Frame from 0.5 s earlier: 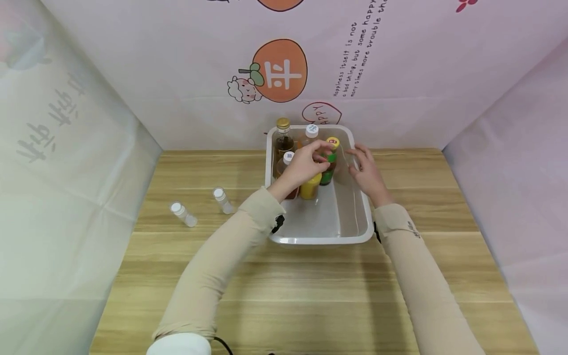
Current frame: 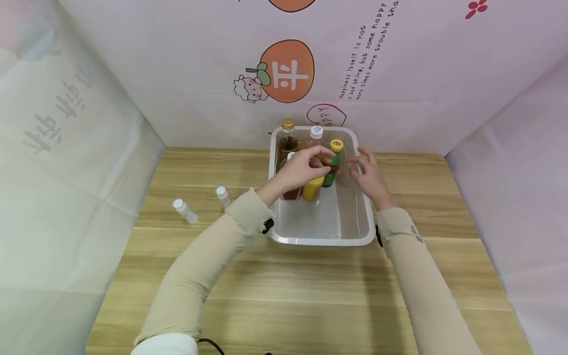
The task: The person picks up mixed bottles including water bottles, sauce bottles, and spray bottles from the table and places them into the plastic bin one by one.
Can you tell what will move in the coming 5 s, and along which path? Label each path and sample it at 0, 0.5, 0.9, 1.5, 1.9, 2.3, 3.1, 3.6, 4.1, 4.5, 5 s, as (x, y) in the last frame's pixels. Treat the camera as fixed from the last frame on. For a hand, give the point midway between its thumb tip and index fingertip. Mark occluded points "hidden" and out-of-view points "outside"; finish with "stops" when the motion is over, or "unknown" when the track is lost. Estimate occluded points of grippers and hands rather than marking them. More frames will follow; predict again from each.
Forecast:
small clear bottle with white cap: (225, 197) (225, 197) (225, 197) (225, 197) (225, 197) (225, 197) (228, 198) (227, 197) (231, 189) (237, 174) (243, 158)
left hand: (337, 162) (303, 159) (272, 161) (241, 171) (232, 176) (228, 178) (229, 184) (227, 183) (228, 171) (232, 156) (236, 138)

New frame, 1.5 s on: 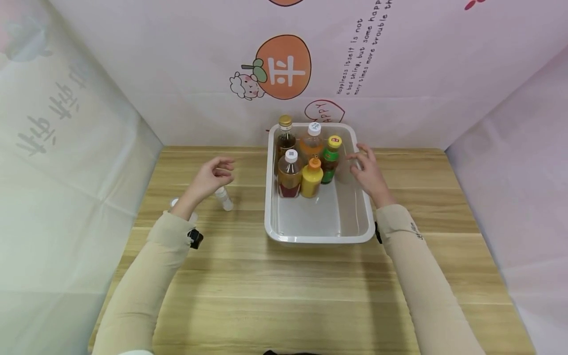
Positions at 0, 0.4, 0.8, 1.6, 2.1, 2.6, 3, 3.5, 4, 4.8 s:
small clear bottle with white cap: (225, 199) (225, 199) (225, 199) (225, 198) (224, 197) (228, 188) (233, 173) (239, 157) (250, 146) (292, 148)
left hand: (239, 169) (230, 175) (226, 177) (227, 183) (225, 182) (226, 170) (230, 155) (233, 136) (246, 124) (299, 129)

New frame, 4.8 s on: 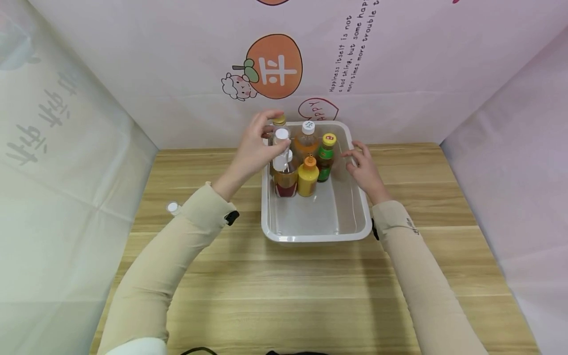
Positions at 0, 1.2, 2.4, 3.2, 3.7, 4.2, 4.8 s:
small clear bottle with white cap: (282, 148) (319, 170) (327, 179) (328, 183) stops
left hand: (293, 128) (337, 153) (345, 160) (343, 164) stops

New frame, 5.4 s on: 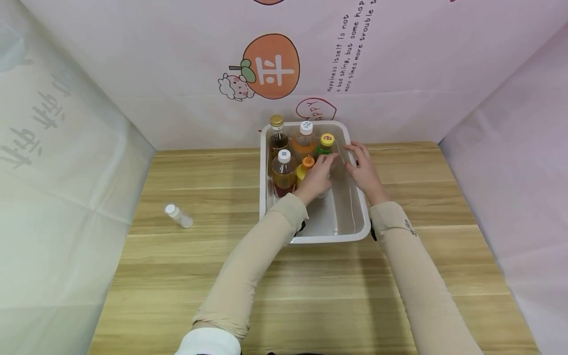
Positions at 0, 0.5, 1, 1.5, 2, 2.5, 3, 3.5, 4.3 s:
left hand: (340, 168) (342, 164) (346, 169) (325, 165) (281, 158) (242, 160) (207, 166) (190, 181) (184, 196)

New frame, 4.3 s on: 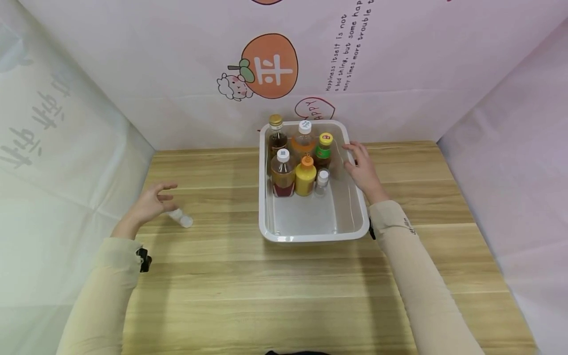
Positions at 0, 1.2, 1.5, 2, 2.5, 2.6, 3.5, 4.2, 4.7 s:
small clear bottle with white cap: (180, 217) (181, 211) (186, 199) (200, 174) (230, 162) (242, 161) (289, 178) (315, 180) (323, 187)
left hand: (183, 195) (180, 193) (180, 178) (191, 152) (223, 137) (236, 136) (304, 159) (335, 166) (342, 169)

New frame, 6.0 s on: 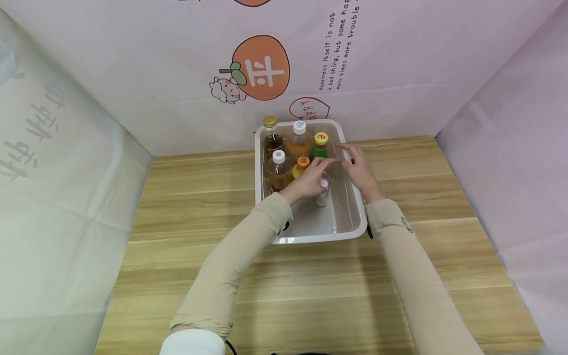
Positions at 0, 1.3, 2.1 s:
left hand: (337, 175) (338, 177) (337, 162)

